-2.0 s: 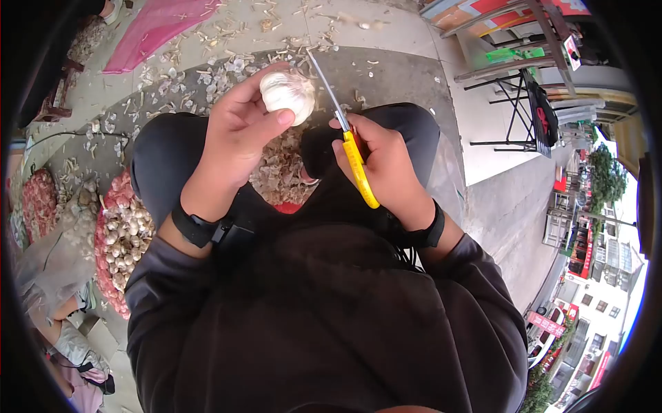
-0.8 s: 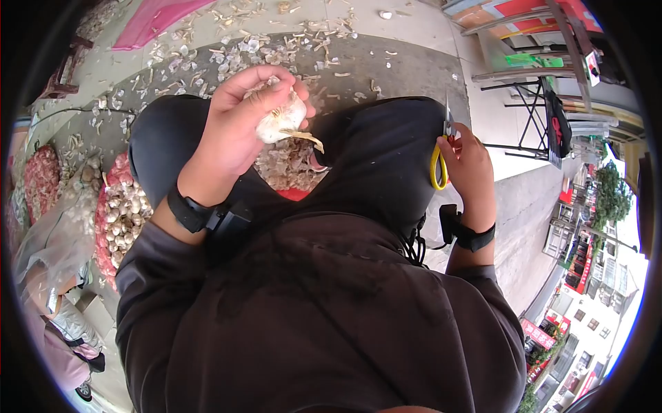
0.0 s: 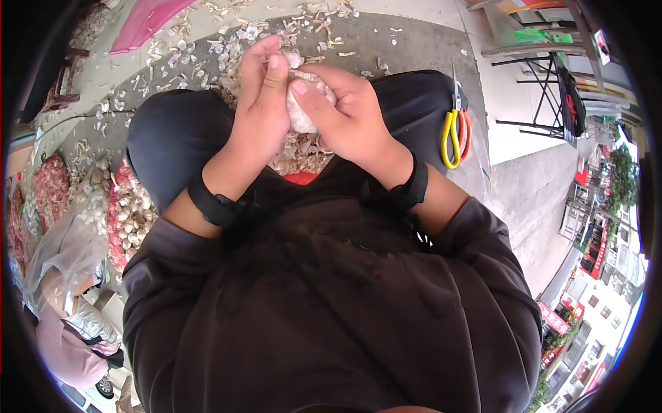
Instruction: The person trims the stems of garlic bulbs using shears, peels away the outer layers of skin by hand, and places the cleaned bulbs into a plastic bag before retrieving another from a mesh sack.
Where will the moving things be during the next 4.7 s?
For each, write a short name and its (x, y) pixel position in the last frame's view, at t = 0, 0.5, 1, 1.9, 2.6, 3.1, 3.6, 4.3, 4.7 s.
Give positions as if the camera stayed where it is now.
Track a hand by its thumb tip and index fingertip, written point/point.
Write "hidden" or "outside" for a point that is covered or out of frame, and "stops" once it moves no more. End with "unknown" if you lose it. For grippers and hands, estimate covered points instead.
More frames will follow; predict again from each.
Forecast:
yellow and orange handled shears: (456, 117) (456, 117) (456, 117) (456, 117) (456, 117) (456, 117) (456, 117) (442, 119) (449, 108)
white garlic bulb: (307, 101) (318, 94) (305, 79) (302, 88) (490, 268) hidden hidden hidden hidden
left hand: (278, 57)/(289, 45) (314, 80)/(324, 87) (278, 71)/(303, 56) (283, 63)/(317, 84) (291, 94)/(307, 99) (301, 107)/(310, 106) (153, 76)/(176, 59) (195, 231)/(192, 230) (200, 210)/(192, 212)
right hand: (299, 87)/(292, 81) (335, 54)/(306, 65) (304, 117)/(320, 53) (310, 88)/(310, 55) (491, 280)/(475, 274) (474, 181)/(476, 169) (465, 196)/(461, 184) (432, 134)/(431, 111) (441, 128)/(444, 111)

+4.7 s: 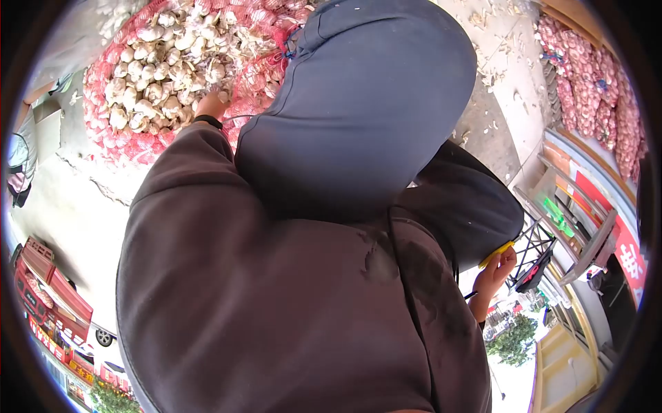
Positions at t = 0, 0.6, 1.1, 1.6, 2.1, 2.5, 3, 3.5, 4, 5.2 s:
yellow and orange handled shears: (507, 246) (491, 260) (528, 294) (529, 287) (529, 273) (523, 264) (508, 265) (529, 289) stops
white garlic bulb: hidden (238, 3) (616, 236) (563, 255) (555, 235) (537, 215) (526, 200) (532, 213) (516, 233) (509, 228)
left hand: (227, 98)/(215, 91) (241, 8)/outside (613, 265)/(628, 200) (547, 272)/(575, 241) (540, 246)/(566, 221) (539, 229)/(548, 210) (554, 179)/(541, 192) (533, 232)/(537, 204) (537, 222)/(514, 223) (502, 215)/(506, 217)
right hand: (498, 255)/(506, 247) (487, 258)/(489, 250) (505, 287)/(546, 271) (492, 282)/(537, 255) (497, 262)/(519, 238) (512, 257)/(522, 257) (493, 264)/(510, 255) (512, 260)/(526, 250) (511, 240)/(527, 227) (497, 242)/(514, 217)

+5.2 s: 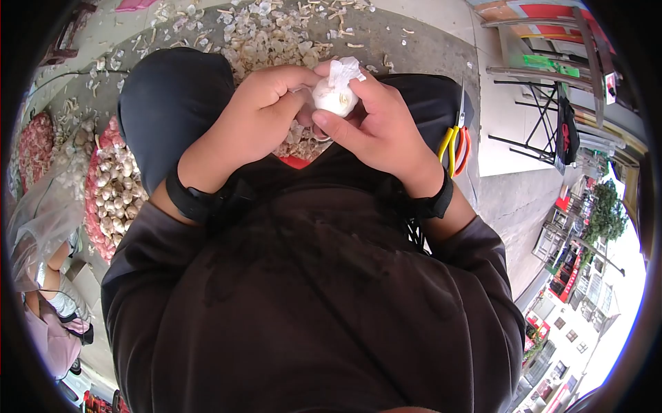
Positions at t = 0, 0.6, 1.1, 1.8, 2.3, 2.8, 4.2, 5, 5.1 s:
yellow and orange handled shears: (458, 132) (458, 132) (458, 132) (458, 132) (458, 132) (458, 132) (441, 128) (459, 128) (453, 129)
white garlic bulb: (334, 96) (336, 101) (467, 162) hidden hidden hidden hidden hidden hidden
white garlic bulb: hidden hidden hidden hidden hidden hidden (150, 158) hidden outside
left hand: (307, 95)/(324, 91) (317, 86)/(322, 87) (310, 74)/(310, 74) (318, 96)/(317, 68) (314, 99)/(314, 71) (98, 42)/(106, 22) (159, 152)/(153, 157) unknown
right hand: (316, 123)/(319, 81) (319, 128)/(327, 83) (448, 161)/(453, 144) (422, 255)/(414, 243) (458, 180)/(461, 169) (428, 250)/(425, 245) (454, 150)/(467, 135) (453, 146)/(459, 129) (432, 135)/(453, 114)

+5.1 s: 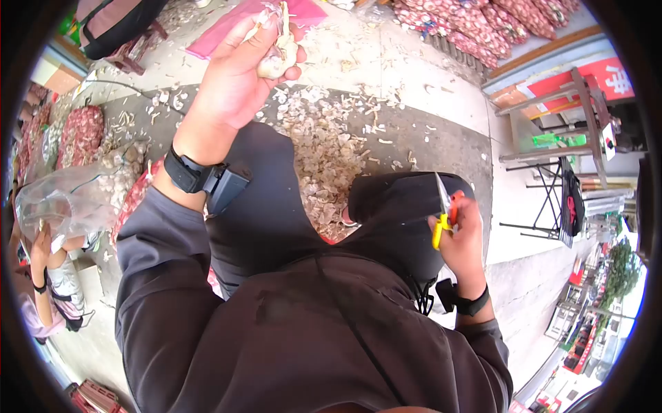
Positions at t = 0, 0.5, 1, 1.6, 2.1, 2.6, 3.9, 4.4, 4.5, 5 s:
yellow and orange handled shears: (446, 215) (401, 177) (392, 174) (394, 172) (387, 179) (426, 158) (413, 171) (418, 164) (400, 166) (407, 162)
white garlic bulb: (275, 56) (372, 118) (374, 125) (371, 141) (367, 138) (378, 160) (383, 162) (381, 157) (382, 156) (385, 176)
left hand: (260, 21)/(289, 26) (355, 92)/(379, 86) (368, 108)/(376, 88) (374, 119)/(384, 111) (363, 110)/(384, 113) (385, 137)/(395, 137) (385, 175)/(390, 142) (390, 180)/(397, 146) (390, 178)/(395, 142) (372, 175)/(402, 149)
right hand: (435, 221)/(451, 205) (386, 194)/(417, 168) (378, 188)/(402, 181) (386, 185)/(407, 165) (374, 192)/(396, 179) (388, 169)/(406, 159) (393, 170)/(406, 163) (395, 169)/(404, 164) (382, 181)/(395, 172) (385, 174)/(395, 167)

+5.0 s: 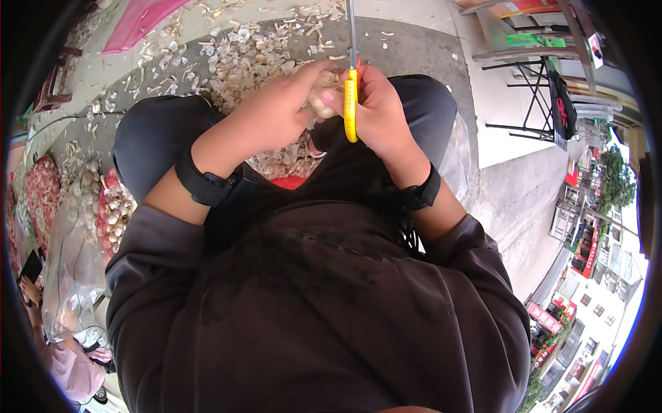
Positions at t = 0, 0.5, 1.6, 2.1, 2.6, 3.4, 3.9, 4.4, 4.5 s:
yellow and orange handled shears: (353, 70) (356, 67) (366, 191) stops
white garlic bulb: (324, 96) (320, 100) (369, 166) (388, 153) (364, 147) (438, 275) hidden hidden hidden
left hand: (306, 99)/(336, 55) (314, 80)/(308, 40) (368, 152)/(370, 153) (370, 149)/(361, 153) (355, 164)/(334, 167) (317, 74)/(290, 35) (303, 61)/(290, 35) (78, 53)/(87, 31) (63, 105)/(61, 95)
right hand: (319, 94)/(336, 81) (333, 90)/(331, 80) (354, 177)/(359, 128) (364, 163)/(387, 126) (351, 173)/(364, 131) (429, 272)/(423, 273) (463, 183)/(458, 171) (449, 211)/(447, 209) (447, 242)/(448, 243)

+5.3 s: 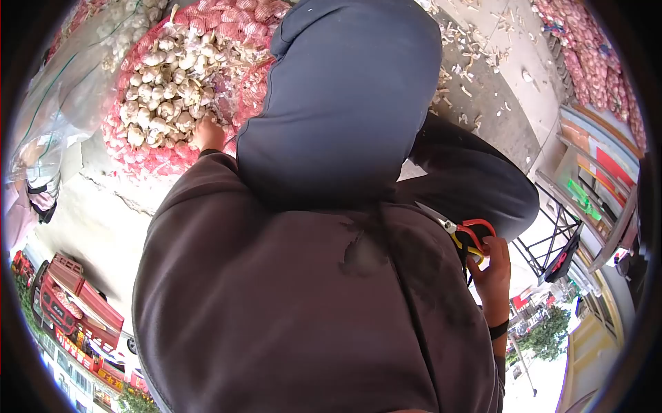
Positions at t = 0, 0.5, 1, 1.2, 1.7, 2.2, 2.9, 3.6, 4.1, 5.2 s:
yellow and orange handled shears: (460, 231) (498, 244) (536, 238) (563, 230) (549, 228) (531, 202) (510, 251) (528, 255) stops
white garlic bulb: hidden hidden (217, 64) (209, 21) (622, 191) (573, 175) (543, 173) (532, 239) (522, 192) (519, 189)
left hand: (209, 125)/(206, 118) (221, 84)/(197, 105) (230, 61)/(216, 64) (223, 20)/(216, 10) (614, 222)/(637, 153) (562, 197)/(583, 149) (544, 196)/(555, 172) (536, 241)/(543, 223) (541, 179)/(533, 176) (534, 164)/(529, 172)
right hand: (472, 257)/(484, 243) (490, 259)/(502, 247) (513, 249)/(518, 242) (533, 234)/(546, 219) (507, 256)/(549, 219) (515, 219)/(513, 213) (500, 257)/(514, 250) (534, 259)/(531, 254) (536, 194)/(518, 190) (526, 190)/(532, 167)

